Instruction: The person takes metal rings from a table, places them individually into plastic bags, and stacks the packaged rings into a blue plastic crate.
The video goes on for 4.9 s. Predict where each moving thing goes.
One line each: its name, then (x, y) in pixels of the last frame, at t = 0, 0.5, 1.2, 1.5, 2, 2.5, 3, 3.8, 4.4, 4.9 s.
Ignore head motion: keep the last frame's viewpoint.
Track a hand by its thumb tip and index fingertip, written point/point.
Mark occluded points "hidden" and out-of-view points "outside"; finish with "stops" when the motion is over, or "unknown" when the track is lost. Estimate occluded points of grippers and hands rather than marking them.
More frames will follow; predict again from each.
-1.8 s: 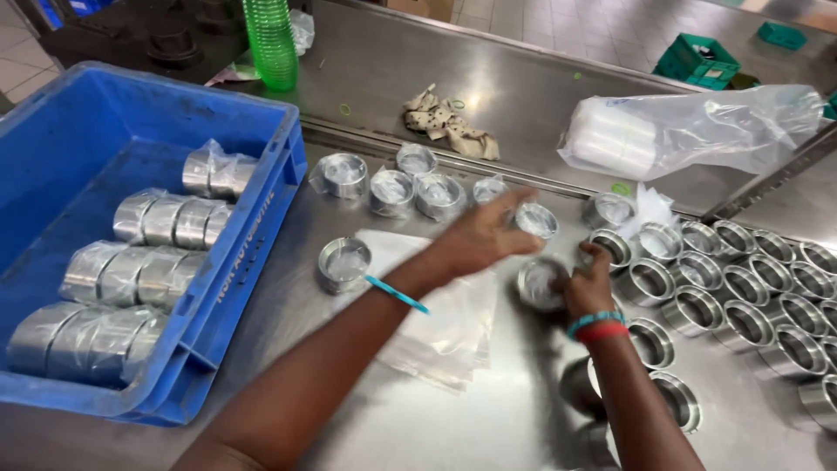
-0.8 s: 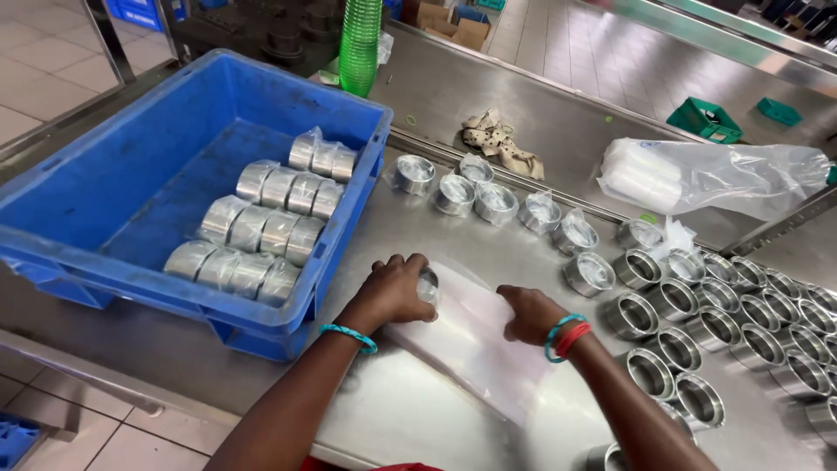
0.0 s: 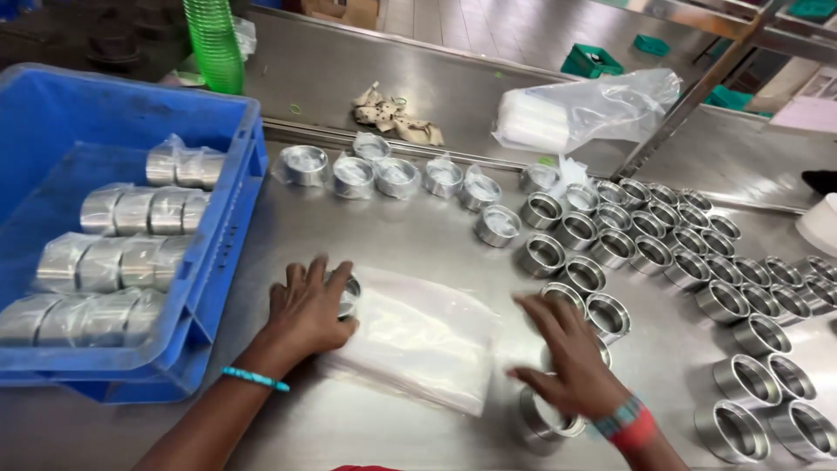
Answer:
stack of clear plastic bags: (412, 338) (412, 338) (412, 338) (412, 338) (412, 338) (412, 338) (412, 338) (412, 338) (396, 297) (415, 314)
metal ring with plastic lining: (339, 296) (337, 297) (337, 297) (337, 297) (337, 297) (337, 297) (340, 299) (344, 300) (325, 236) (331, 255)
metal ring: (549, 413) (529, 398) (519, 295) (483, 328) (461, 333) (431, 306) (427, 245) (358, 217) stops
metal ring: hidden hidden hidden hidden hidden hidden hidden (583, 359) (583, 359) (567, 368)
left hand: (356, 326)/(353, 264) (471, 356)/(459, 351) (441, 321)/(437, 321) (428, 316)/(429, 319) (444, 319)/(437, 322) (431, 315)/(428, 262) (430, 254)/(425, 239) (362, 332)/(364, 271) (353, 256)/(313, 196) (374, 300)/(372, 253)
right hand: (501, 375)/(512, 297) (508, 429)/(516, 365) (526, 314)/(517, 266) (486, 339)/(485, 305) (456, 328)/(467, 301) (446, 299)/(441, 277) (437, 275)/(425, 246) (432, 426)/(425, 358) (424, 366)/(400, 324) (522, 355)/(547, 306)

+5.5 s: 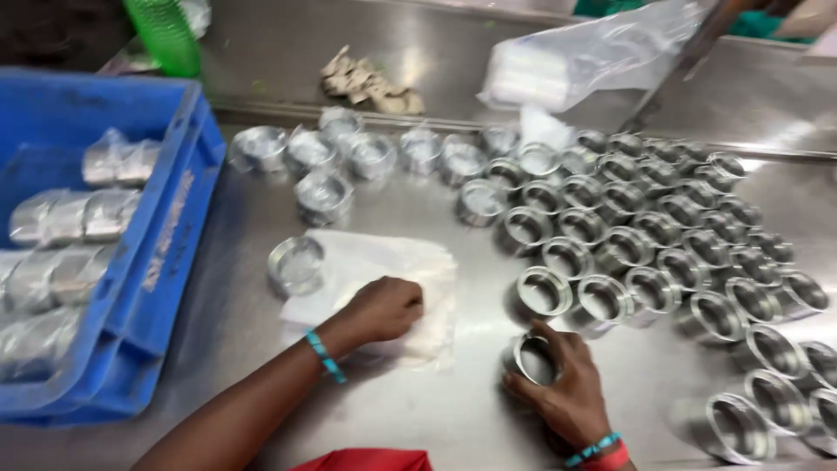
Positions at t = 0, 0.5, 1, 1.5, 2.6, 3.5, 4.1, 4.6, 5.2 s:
bagged metal ring: (481, 203) (481, 203) (481, 203) (481, 203) (481, 203) (481, 203) (481, 203) (481, 203) (453, 229)
metal ring: (534, 360) (440, 290) (385, 276) (395, 253) (372, 183) stops
metal ring: (543, 293) (543, 293) (543, 293) (543, 293) (532, 313) (418, 266) (381, 302) (406, 254) hidden
left hand: (417, 311)/(412, 312) (387, 282)/(389, 285) (405, 239)/(404, 229) (393, 271)/(391, 252) (418, 299)/(418, 302) (412, 251)/(404, 253) (394, 237)/(397, 237) (410, 254)/(414, 240) (419, 217)/(415, 186)
right hand: (509, 378)/(535, 321) (443, 286)/(447, 263) (403, 285)/(419, 215) (406, 282)/(395, 259) (523, 335)/(534, 284) (422, 267)/(444, 236) (414, 292)/(413, 232) (432, 284)/(417, 270) (460, 252)/(443, 203)

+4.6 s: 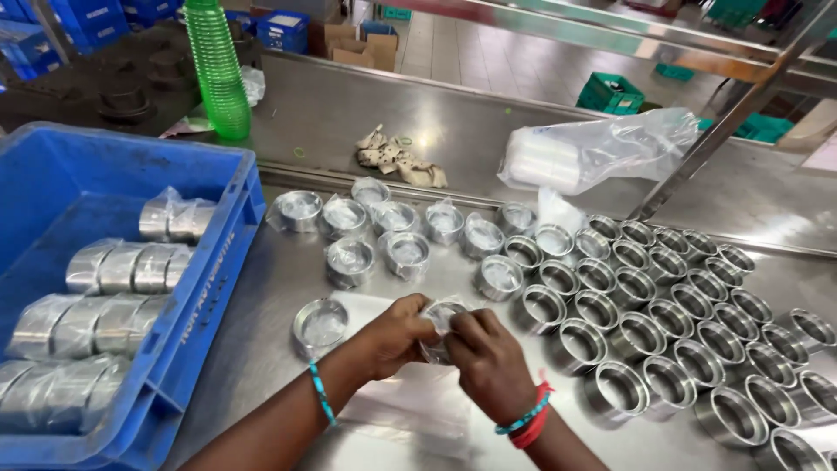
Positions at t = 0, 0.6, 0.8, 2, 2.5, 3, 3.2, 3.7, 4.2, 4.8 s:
bagged metal ring: (500, 277) (475, 299) (483, 283) (467, 274) hidden hidden hidden hidden hidden hidden
bagged metal ring: (483, 237) (483, 237) (483, 237) (522, 234) hidden hidden hidden hidden hidden hidden
bagged metal ring: (343, 217) (343, 217) (343, 217) (343, 217) (343, 217) (343, 217) (343, 217) (343, 217) (337, 213) (297, 171)
metal ring: (407, 255) (407, 255) (407, 255) (429, 246) hidden hidden hidden hidden hidden hidden
metal ring: (442, 327) hidden hidden (447, 256) hidden hidden hidden hidden hidden hidden
stack of bagged metal rings: hidden hidden hidden hidden (473, 294) (411, 248) (171, 237) outside outside outside
left hand: (438, 324)/(441, 310) (444, 286)/(442, 256) (453, 283)/(451, 240) (430, 272)/(429, 231) (437, 322)/(468, 260) (378, 275)/(403, 233) (86, 291)/(132, 198) outside outside (50, 344)/(65, 303)
right hand: (461, 357)/(449, 342) (480, 323)/(467, 274) (473, 308)/(479, 273) (512, 258)/(517, 210) (476, 308)/(484, 263) unknown

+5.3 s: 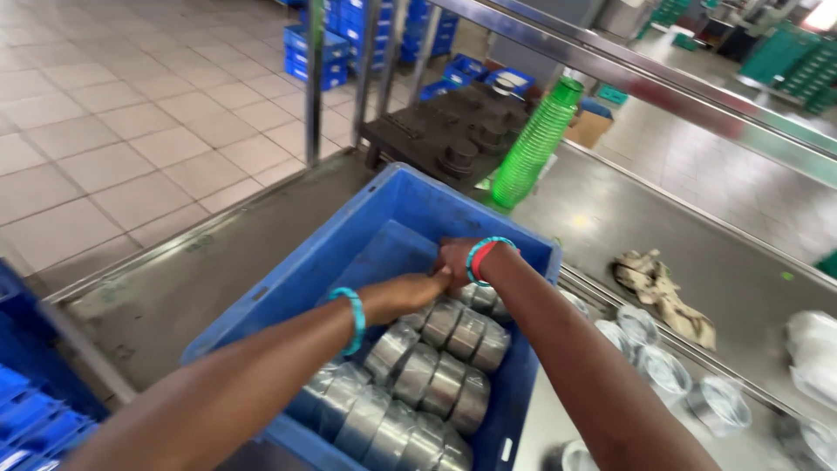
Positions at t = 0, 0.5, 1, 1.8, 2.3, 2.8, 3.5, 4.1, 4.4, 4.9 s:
bagged metal ring: (538, 291) (458, 276) stops
bagged metal ring: (663, 374) (663, 374) (737, 384) hidden hidden hidden hidden hidden hidden hidden
metal ring: (614, 419) (614, 419) (617, 340) hidden hidden hidden hidden hidden hidden hidden
stack of bagged metal rings: hidden hidden hidden (765, 418) (740, 448) (702, 393) (381, 337) (400, 342) (401, 347) (402, 355)
left hand: (446, 276)/(440, 289) (474, 279)/(473, 230) (614, 385)/(628, 337) (704, 412)/(685, 362) (659, 448)/(740, 407) (614, 380)/(685, 344) (346, 354)/(384, 303) (353, 331)/(388, 278) (398, 330)/(424, 294) outside
right hand: (454, 293)/(441, 282) (618, 325)/(631, 282) (700, 403)/(731, 357) (741, 430)/(774, 406) outside/(751, 408) (624, 417)/(661, 333) (379, 368)/(408, 324) (424, 388)/(434, 330) outside outside

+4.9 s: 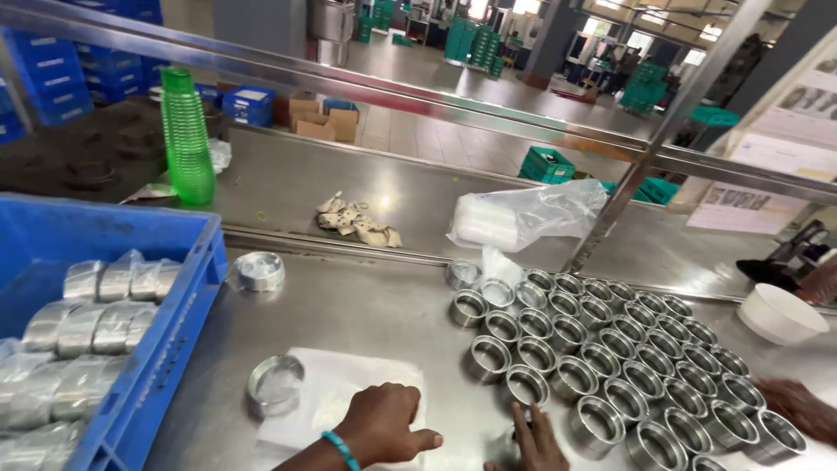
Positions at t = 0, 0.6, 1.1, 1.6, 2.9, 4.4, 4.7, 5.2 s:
metal ring: (518, 445) (424, 393) (365, 402) (372, 374) (316, 282) stops
metal ring: (524, 389) (524, 389) (524, 389) (524, 389) (482, 397) (384, 355) (358, 283) (355, 288)
metal ring: (488, 357) (488, 357) (488, 357) (488, 357) (488, 357) (488, 357) (476, 365) (492, 418)
left hand: (427, 439)/(402, 419) (378, 403)/(379, 411) (381, 347)/(378, 349) (358, 387)/(360, 365) (388, 408)/(382, 415) (376, 360)/(381, 334) (365, 310)/(372, 282) (400, 414)/(390, 415)
right hand: (496, 449)/(524, 401) (439, 398)/(436, 367) (373, 394)/(400, 326) (392, 403)/(375, 388) (483, 410)/(486, 368) (429, 371)/(430, 345) (453, 385)/(465, 349) (474, 428)/(501, 381)

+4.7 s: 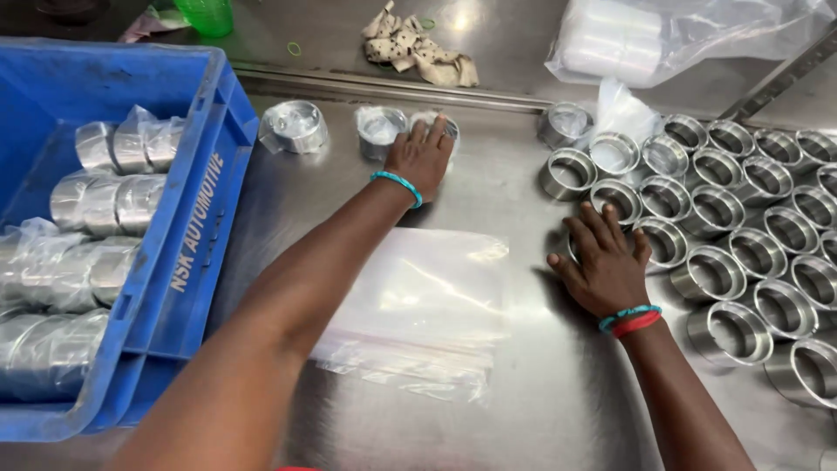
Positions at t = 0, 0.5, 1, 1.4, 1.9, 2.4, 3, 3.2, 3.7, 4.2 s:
metal ring: (586, 242) (605, 313) (476, 303) (462, 305) (433, 322) (477, 302) (436, 218) (352, 160) (344, 151) (344, 151)
metal ring: (569, 174) (569, 174) (569, 174) (569, 174) (569, 174) (569, 174) (569, 174) (564, 175) (549, 288) (558, 294)
left hand: (444, 167)/(453, 131) (486, 293)/(474, 290) (452, 287)/(445, 287) (436, 298)/(431, 301) (464, 247)/(461, 249) (477, 304)/(473, 270) (451, 223)/(435, 200) (365, 168)/(367, 148) (504, 316)/(469, 297) (469, 294)/(467, 297)
right hand: (551, 262)/(571, 220) (579, 321)/(622, 267) (485, 296)/(505, 250) (472, 286)/(487, 294) (453, 312)/(481, 245) (509, 298)/(488, 299) (467, 266)/(473, 192) (526, 199)/(542, 153) (523, 307)/(553, 254) (565, 301)/(564, 232)

